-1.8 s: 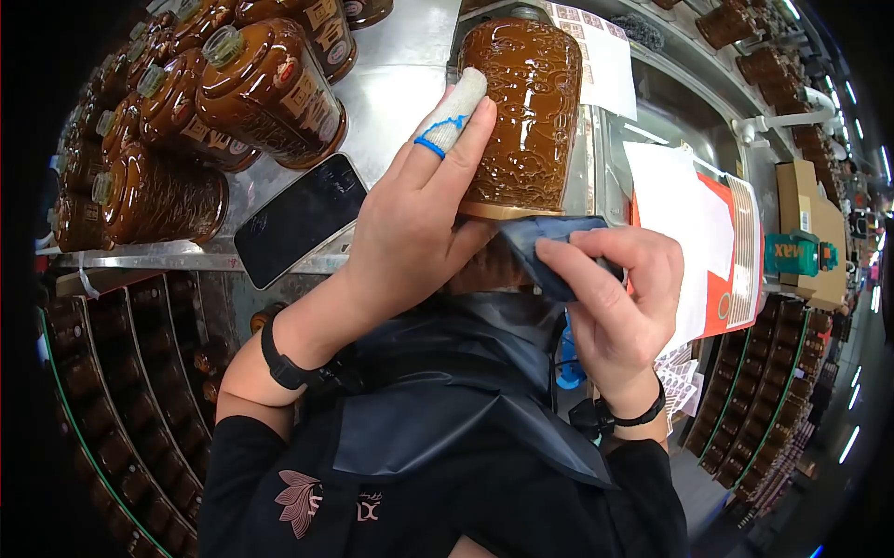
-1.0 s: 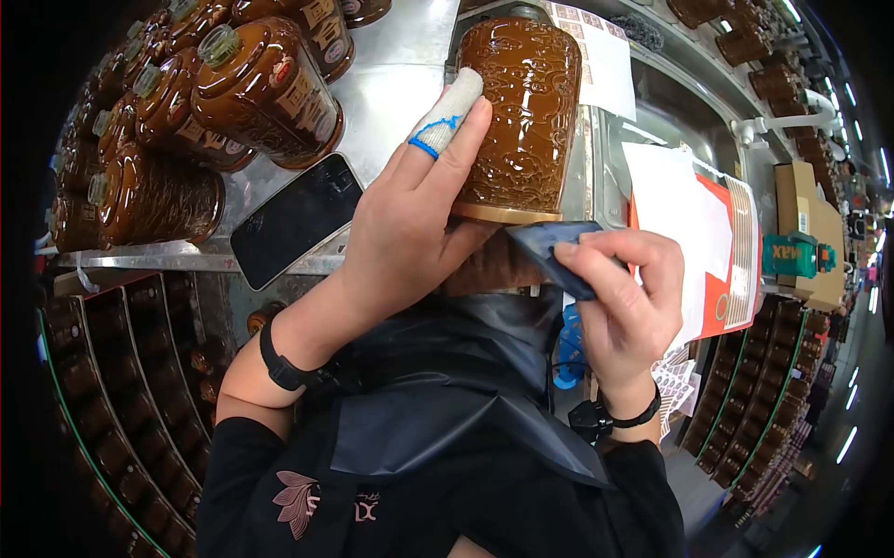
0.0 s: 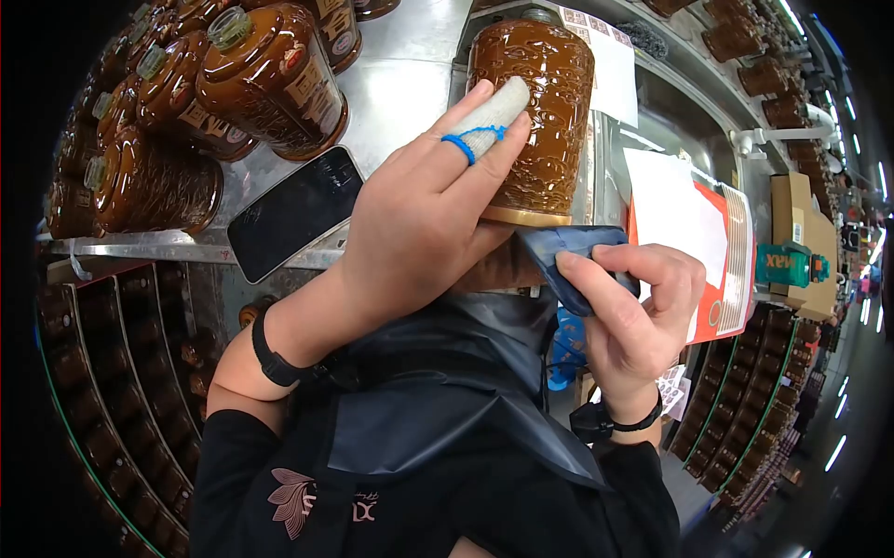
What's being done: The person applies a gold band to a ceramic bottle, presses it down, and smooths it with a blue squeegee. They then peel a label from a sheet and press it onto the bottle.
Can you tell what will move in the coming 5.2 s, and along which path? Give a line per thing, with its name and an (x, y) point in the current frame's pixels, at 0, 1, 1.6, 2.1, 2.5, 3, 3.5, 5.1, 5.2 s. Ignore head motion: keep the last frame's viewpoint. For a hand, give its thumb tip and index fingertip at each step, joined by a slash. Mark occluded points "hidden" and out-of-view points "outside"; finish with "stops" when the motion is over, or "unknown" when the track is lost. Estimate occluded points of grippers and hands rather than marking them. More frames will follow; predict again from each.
blue squeegee: (573, 262) (589, 283) (574, 293) (585, 290) stops
left hand: (489, 213)/(535, 119) (521, 196)/(466, 91) (530, 212)/(459, 94) (522, 200)/(464, 86) unknown
right hand: (572, 293)/(562, 256) (606, 216)/(584, 234) (551, 219)/(575, 206) (548, 217)/(578, 204) (539, 218)/(573, 206) (549, 217)/(576, 209) stops

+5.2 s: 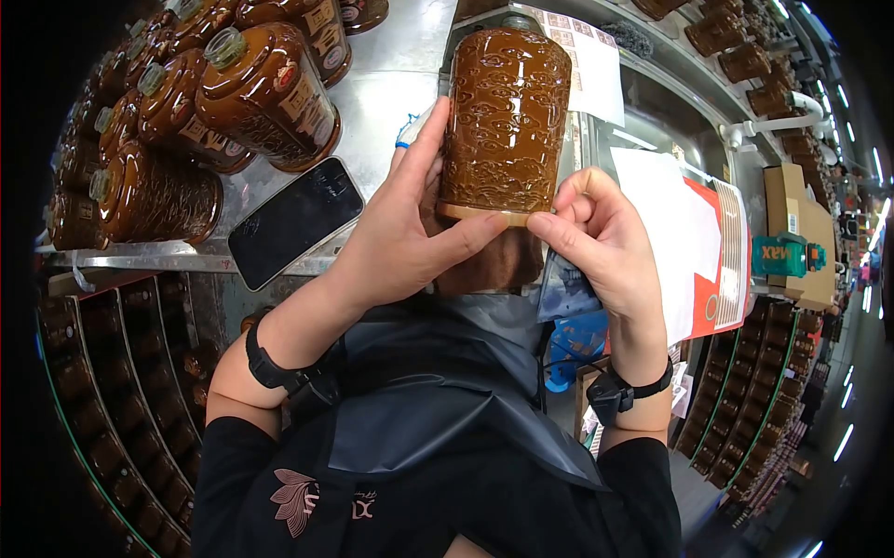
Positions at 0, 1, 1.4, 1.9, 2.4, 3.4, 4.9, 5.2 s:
blue squeegee: (567, 285) (592, 234) (588, 246) (594, 246) (587, 250) (584, 253) (559, 242) (569, 247)
left hand: (502, 221)/(445, 103) (509, 223)/(439, 106) (496, 215)/(443, 99) (500, 230)/(467, 84) (481, 214)/(508, 123) (477, 217)/(500, 110) (487, 209)/(524, 123) (474, 208)/(486, 116)
right hand: (533, 216)/(558, 210) (575, 222)/(597, 186) (574, 233)/(591, 215) (582, 234)/(595, 216) (570, 241)/(586, 222) (567, 239)/(580, 227) (579, 262)/(557, 236) (579, 265)/(558, 240)

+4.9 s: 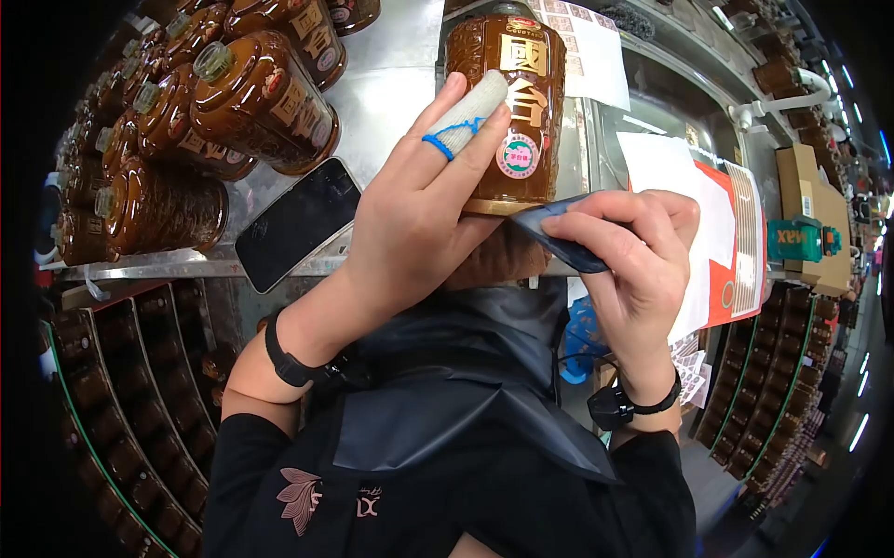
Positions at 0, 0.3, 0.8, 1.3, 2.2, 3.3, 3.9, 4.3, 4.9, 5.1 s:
blue squeegee: (562, 232) (572, 237) (565, 232) (571, 240) (551, 255) (532, 240) (528, 259) (535, 247) (541, 255) (538, 240)
left hand: (487, 201)/(516, 109) (475, 200)/(477, 105) (470, 204)/(460, 97) (492, 204)/(520, 102) (486, 204)/(492, 100) (480, 204)/(485, 99) stops
right hand: (584, 252)/(558, 225) (584, 255)/(559, 230) (580, 257)/(553, 228) (578, 258)/(554, 232) (564, 271)/(532, 243) (546, 258)/(528, 229) (537, 274)/(521, 245) (549, 271)/(520, 244) (550, 271)/(535, 245) (547, 258)/(531, 233)

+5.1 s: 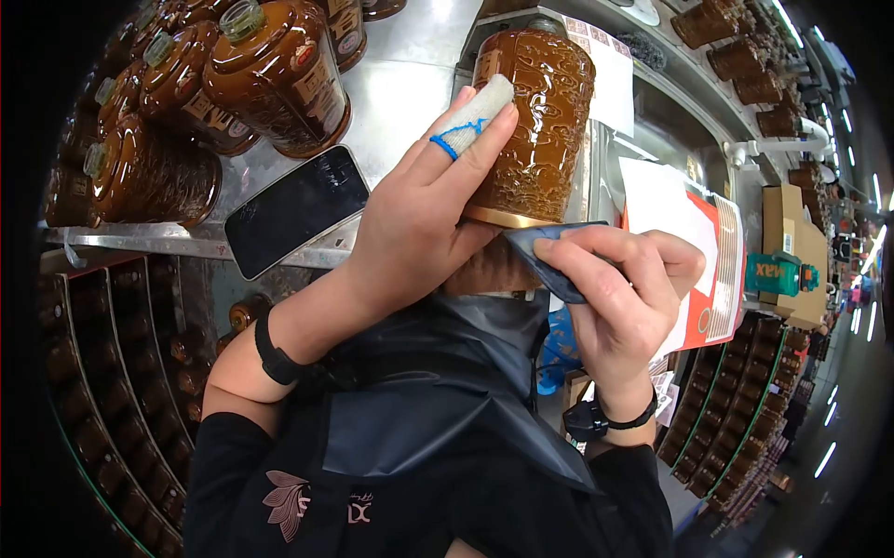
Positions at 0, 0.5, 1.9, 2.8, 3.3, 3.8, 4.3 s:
blue squeegee: (553, 257) (551, 254) (559, 271) (542, 276) (576, 249) (567, 249) (563, 252)
left hand: (494, 218)/(520, 113) (495, 215)/(522, 113) (494, 218)/(519, 114) (491, 226)/(499, 113) (502, 217)/(565, 133) (486, 209)/(559, 131) (497, 213)/(553, 131)
right hand: (558, 275)/(549, 249) (575, 278)/(550, 241) (557, 289)/(546, 261) (552, 294)/(545, 266) (559, 241)/(578, 219) (561, 269)/(553, 240) (558, 285)/(545, 259)

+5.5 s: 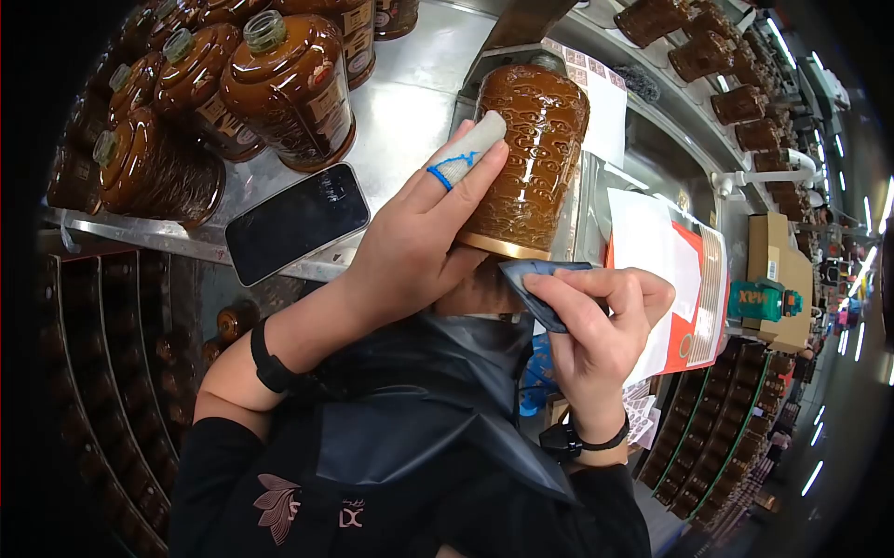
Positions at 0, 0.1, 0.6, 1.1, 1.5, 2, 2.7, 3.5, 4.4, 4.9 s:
blue squeegee: (542, 289) (526, 298) (537, 283) (533, 281) (535, 286) (548, 284) (525, 304) (532, 284) (563, 297) (543, 278)
left hand: (476, 242)/(505, 146) (477, 244)/(506, 149) (492, 235)/(562, 182) (498, 239)/(554, 183) (499, 240)/(556, 182) (483, 246)/(542, 174) (487, 245)/(526, 164) (484, 244)/(526, 164) (473, 251)/(485, 155) (496, 245)/(565, 171)
right hand: (542, 303)/(532, 279) (539, 315)/(523, 290) (536, 299)/(528, 273) (535, 301)/(526, 275) (532, 305)/(527, 278) (556, 303)/(546, 270) (545, 314)/(533, 286) (535, 302)/(523, 273) (557, 315)/(551, 289) (546, 292)/(540, 268)

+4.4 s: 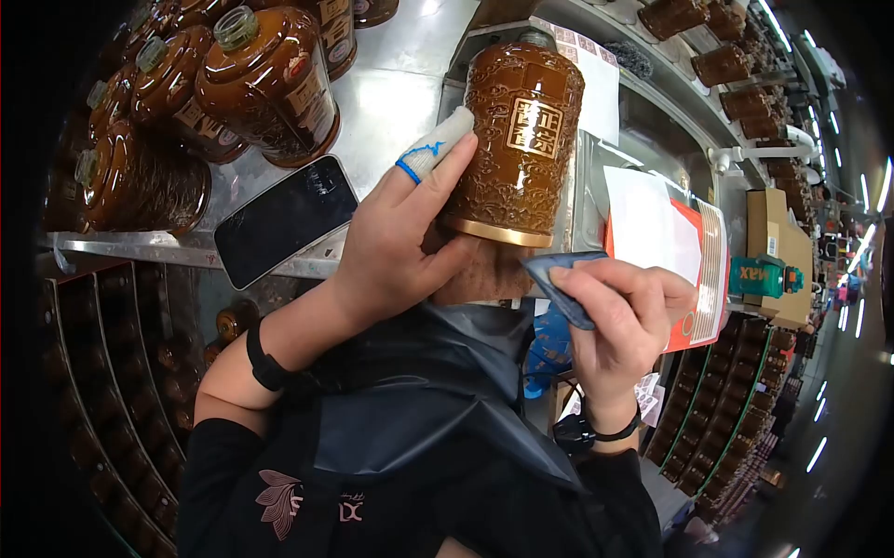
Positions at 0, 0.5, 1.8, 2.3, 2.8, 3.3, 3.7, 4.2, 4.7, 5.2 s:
blue squeegee: (564, 282) (542, 263) (550, 307) (552, 305) (553, 304) (558, 301) stops
left hand: (468, 238)/(475, 137) (492, 230)/(560, 151) (514, 220)/(535, 124) (529, 233)/(543, 126) (524, 238)/(542, 127) (514, 230)/(534, 125) (511, 228)/(522, 122) (439, 264)/(472, 246) (434, 269)/(470, 250) (463, 273)/(503, 258)
right hand: (559, 300)/(551, 274) (546, 278)/(539, 253) (541, 241)/(549, 257) (537, 241)/(550, 255) (540, 238)/(549, 253) (540, 236)/(551, 251) (540, 238)/(554, 252) (537, 235)/(551, 244) stops

